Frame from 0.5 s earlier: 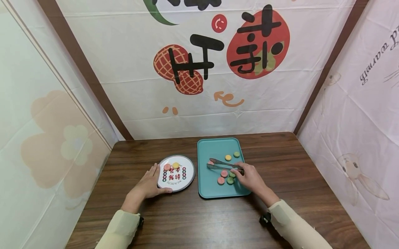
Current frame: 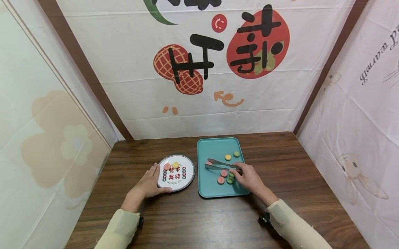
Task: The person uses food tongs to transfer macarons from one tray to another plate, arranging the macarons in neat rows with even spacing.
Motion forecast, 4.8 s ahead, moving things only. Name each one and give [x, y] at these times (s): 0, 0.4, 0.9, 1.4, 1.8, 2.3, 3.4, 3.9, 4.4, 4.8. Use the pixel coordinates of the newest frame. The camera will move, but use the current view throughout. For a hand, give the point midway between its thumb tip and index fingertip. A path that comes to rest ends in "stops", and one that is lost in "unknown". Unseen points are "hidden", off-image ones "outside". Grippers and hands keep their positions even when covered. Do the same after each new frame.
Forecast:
metal food tongs: [223, 165] [221, 165] [218, 164] [215, 164] [211, 164] [207, 164] [201, 163] stops
pink macaron: [209, 163] [208, 163] [204, 162] [200, 163] [195, 163] [191, 163] [186, 163] stops
right hand: [222, 168] [220, 167] [218, 168] [214, 167] [209, 166] [204, 165] [199, 163] stops

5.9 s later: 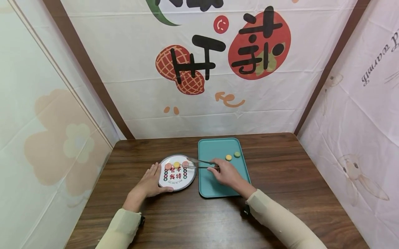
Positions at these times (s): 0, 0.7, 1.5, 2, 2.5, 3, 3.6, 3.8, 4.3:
metal food tongs: [203, 164] [209, 164] [218, 163] [226, 162] [236, 160] [240, 160] stops
right hand: [200, 166] [207, 167] [217, 166] [224, 165] [234, 165] [238, 163] stops

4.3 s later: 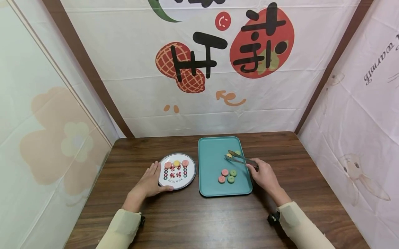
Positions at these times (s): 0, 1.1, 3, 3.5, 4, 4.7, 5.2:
metal food tongs: [241, 160] [239, 159] [223, 162] [217, 163] [210, 164] [204, 165] [198, 166]
yellow macaron: [229, 156] [226, 156] [208, 159] [201, 160] [195, 162] [189, 163] [183, 165]
right hand: [240, 163] [238, 163] [221, 166] [215, 166] [209, 167] [203, 167] [197, 168]

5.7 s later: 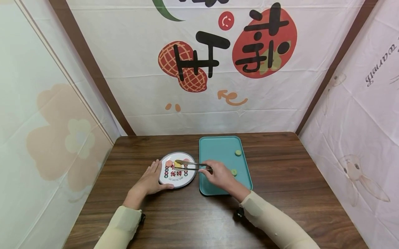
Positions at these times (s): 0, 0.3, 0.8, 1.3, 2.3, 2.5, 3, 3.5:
metal food tongs: [193, 166] [189, 167] [185, 168] [182, 169] [181, 169] [181, 169] [182, 170] [189, 166]
yellow macaron: [178, 165] [174, 167] [170, 169] stops
right hand: [192, 168] [188, 169] [184, 169] [181, 171] [180, 172] [179, 171] [181, 172] [188, 168]

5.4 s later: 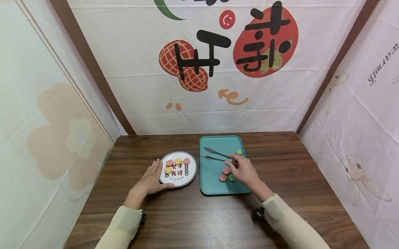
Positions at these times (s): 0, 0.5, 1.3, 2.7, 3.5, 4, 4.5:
metal food tongs: [221, 156] [228, 155] [242, 155] [250, 156] stops
right hand: [217, 160] [225, 158] [240, 158] [247, 159] stops

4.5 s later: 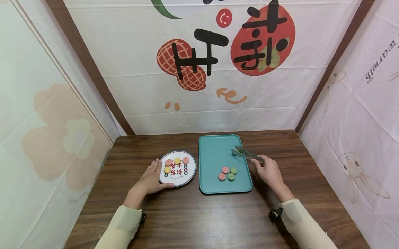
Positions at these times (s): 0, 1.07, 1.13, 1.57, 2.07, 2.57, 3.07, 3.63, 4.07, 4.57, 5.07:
metal food tongs: [247, 156] [241, 157] [241, 157] [237, 158] [232, 159] [227, 159] [222, 161] [216, 162] [211, 162] [207, 164] [202, 165]
green macaron: [237, 151] [228, 153] [227, 153] [223, 153] [217, 155] [212, 155] [207, 157] [199, 160] [196, 161] [192, 161] [188, 163]
right hand: [246, 159] [239, 160] [238, 160] [235, 161] [229, 162] [225, 163] [219, 164] [214, 164] [210, 165] [205, 166] [201, 167]

